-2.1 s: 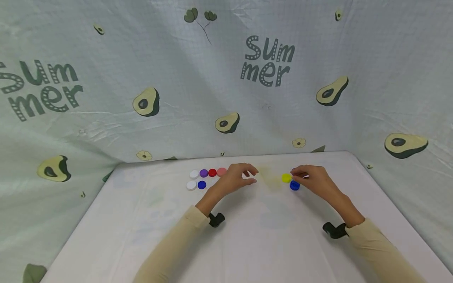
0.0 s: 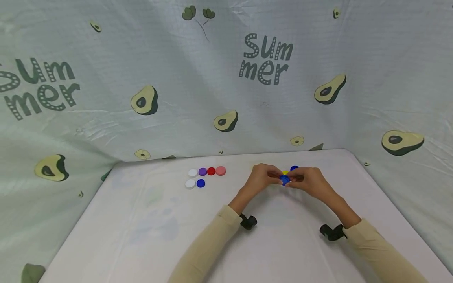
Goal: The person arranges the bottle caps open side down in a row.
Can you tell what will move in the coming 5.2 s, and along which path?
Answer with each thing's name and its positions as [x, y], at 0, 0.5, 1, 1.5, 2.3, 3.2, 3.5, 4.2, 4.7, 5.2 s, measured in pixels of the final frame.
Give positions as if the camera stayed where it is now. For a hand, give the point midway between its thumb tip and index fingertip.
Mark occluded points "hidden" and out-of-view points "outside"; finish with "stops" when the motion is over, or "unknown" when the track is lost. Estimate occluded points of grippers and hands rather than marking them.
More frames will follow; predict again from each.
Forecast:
medium blue bottle cap: [285, 179] [279, 177] [275, 177] [272, 177] [266, 178] [242, 172] [235, 175] [223, 176] [217, 176] [211, 174]
left hand: [280, 178] [275, 176] [271, 176] [268, 177] [262, 177] [237, 173] [229, 175] [219, 175] [214, 177] [207, 176]
right hand: [284, 182] [278, 179] [274, 178] [271, 179] [265, 179] [242, 173] [233, 174] [222, 176] [216, 176] [209, 175]

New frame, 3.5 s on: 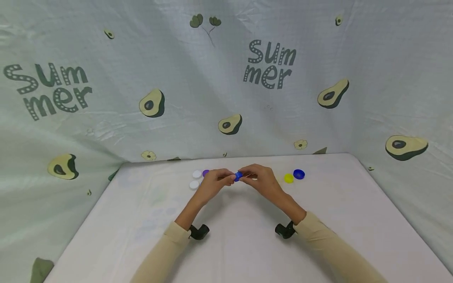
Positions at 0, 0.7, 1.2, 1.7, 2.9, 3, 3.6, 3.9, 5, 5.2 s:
medium blue bottle cap: [239, 176] [227, 177] [221, 177] [215, 176] [211, 177] [212, 177] [214, 181] stops
left hand: [233, 176] [223, 176] [217, 178] [211, 177] [208, 178] [209, 178] [210, 182] [208, 183] [213, 182] [223, 180]
right hand: [236, 176] [225, 177] [220, 178] [213, 176] [210, 179] [210, 180] [213, 182] [211, 182] [220, 185] [236, 186]

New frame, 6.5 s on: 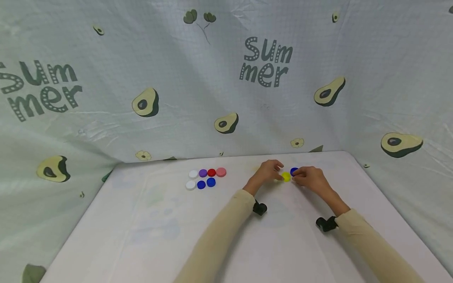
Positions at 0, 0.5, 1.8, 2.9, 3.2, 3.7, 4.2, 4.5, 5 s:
yellow bottle cap: [286, 177] [287, 177] [271, 176] [248, 183] [243, 183] [236, 182] [225, 175] [218, 174] [217, 170]
left hand: [280, 173] [283, 176] [267, 176] [244, 184] [239, 184] [232, 183] [219, 175] [214, 173] [210, 171]
right hand: [290, 177] [289, 177] [270, 178] [247, 184] [242, 184] [235, 182] [222, 176] [217, 173] [215, 172]

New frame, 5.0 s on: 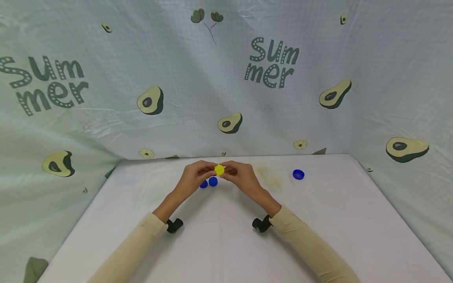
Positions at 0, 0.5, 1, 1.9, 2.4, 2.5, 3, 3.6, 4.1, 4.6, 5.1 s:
yellow bottle cap: [219, 170] [222, 171] [224, 175] [224, 178] stops
left hand: [213, 171] [218, 172] [219, 176] [219, 179] [220, 181] [220, 182] [231, 178] [278, 171] [291, 173] stops
right hand: [217, 171] [220, 172] [222, 176] [221, 179] [222, 181] [222, 181] [245, 176] [300, 170] [297, 173] stops

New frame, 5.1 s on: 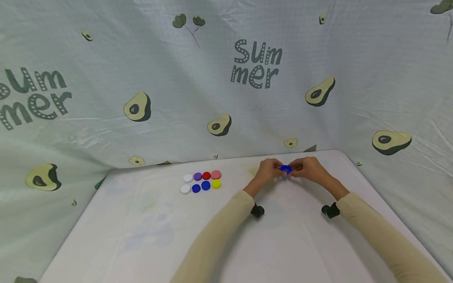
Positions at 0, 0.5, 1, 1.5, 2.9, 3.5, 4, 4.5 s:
large dark blue bottle cap: [286, 169] [279, 172] [267, 177] [252, 178] [205, 182] [191, 185] [183, 190] [181, 195]
left hand: [281, 170] [275, 173] [262, 178] [247, 179] [202, 184] [186, 186] [178, 192] [176, 196]
right hand: [287, 171] [279, 175] [267, 179] [252, 180] [207, 183] [192, 187] [184, 192] [182, 196]

